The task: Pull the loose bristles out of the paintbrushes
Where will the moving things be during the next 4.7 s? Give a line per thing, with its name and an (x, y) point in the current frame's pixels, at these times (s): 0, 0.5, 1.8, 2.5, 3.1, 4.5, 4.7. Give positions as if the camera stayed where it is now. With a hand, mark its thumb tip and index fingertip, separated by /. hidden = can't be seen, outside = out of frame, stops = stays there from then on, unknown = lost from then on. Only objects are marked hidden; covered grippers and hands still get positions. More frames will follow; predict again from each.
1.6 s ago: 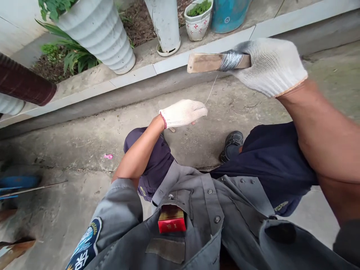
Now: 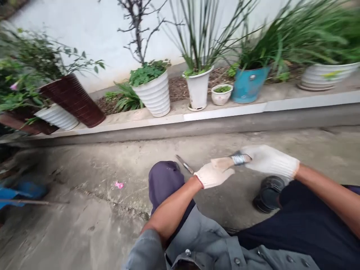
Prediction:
long wooden stick wound with wire: (243, 158) (240, 125) (259, 121) (255, 148) (260, 136) (247, 153) (253, 125)
left hand: (234, 173)/(232, 175) (238, 145)/(236, 153) (246, 148)/(242, 156) (234, 140)/(231, 145) (238, 151)/(234, 158) (233, 142)/(226, 148) (238, 141)/(233, 150)
right hand: (247, 164)/(247, 165) (237, 130)/(240, 130) (254, 127)/(258, 129) (266, 152)/(262, 151) (258, 138)/(261, 138) (257, 158)/(254, 157) (247, 133)/(251, 132)

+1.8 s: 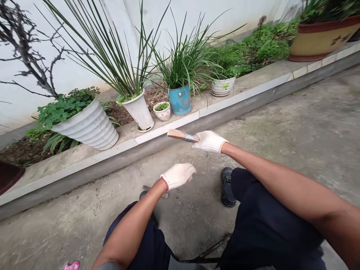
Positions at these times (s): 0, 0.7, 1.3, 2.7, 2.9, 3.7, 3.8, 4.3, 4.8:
long wooden stick wound with wire: (194, 139) (201, 163) (201, 149) (196, 174) (189, 147) (197, 179) (195, 176) (199, 146) (192, 161)
left hand: (194, 170)/(194, 177) (182, 164)/(182, 168) (188, 175)/(188, 183) (181, 168)/(178, 175) (184, 166)/(184, 174) (182, 170)/(182, 175) (183, 170)/(181, 175) (190, 178)/(188, 188) (182, 169)/(182, 175)
right hand: (193, 146)/(197, 146) (210, 164)/(207, 164) (201, 153)/(202, 151) (204, 176)/(203, 176) (187, 157)/(191, 154) (206, 182)/(204, 179) (202, 180)/(202, 177) (204, 152)/(202, 150) (196, 172)/(198, 167)

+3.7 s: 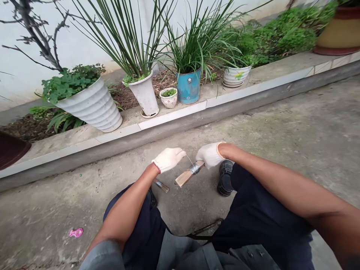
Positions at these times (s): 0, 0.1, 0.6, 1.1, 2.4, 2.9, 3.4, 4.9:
long wooden stick wound with wire: (199, 166) (197, 163) (203, 135) (195, 148) (202, 138) (196, 163) (204, 136) (194, 130)
thin metal wire: (190, 159) hidden hidden hidden hidden hidden hidden (184, 139)
left hand: (184, 156)/(183, 161) (185, 156)/(183, 161) (191, 164)/(188, 173) (184, 155)/(184, 161) (187, 164)/(185, 171) (186, 157)/(184, 163) (188, 159)/(186, 166) (186, 152)/(186, 157)
right hand: (207, 169)/(205, 166) (204, 167)/(203, 164) (208, 141)/(206, 139) (199, 158)/(201, 155) (204, 144)/(204, 141) (203, 166)/(203, 164) (206, 139)/(206, 138) (193, 140)/(198, 139)

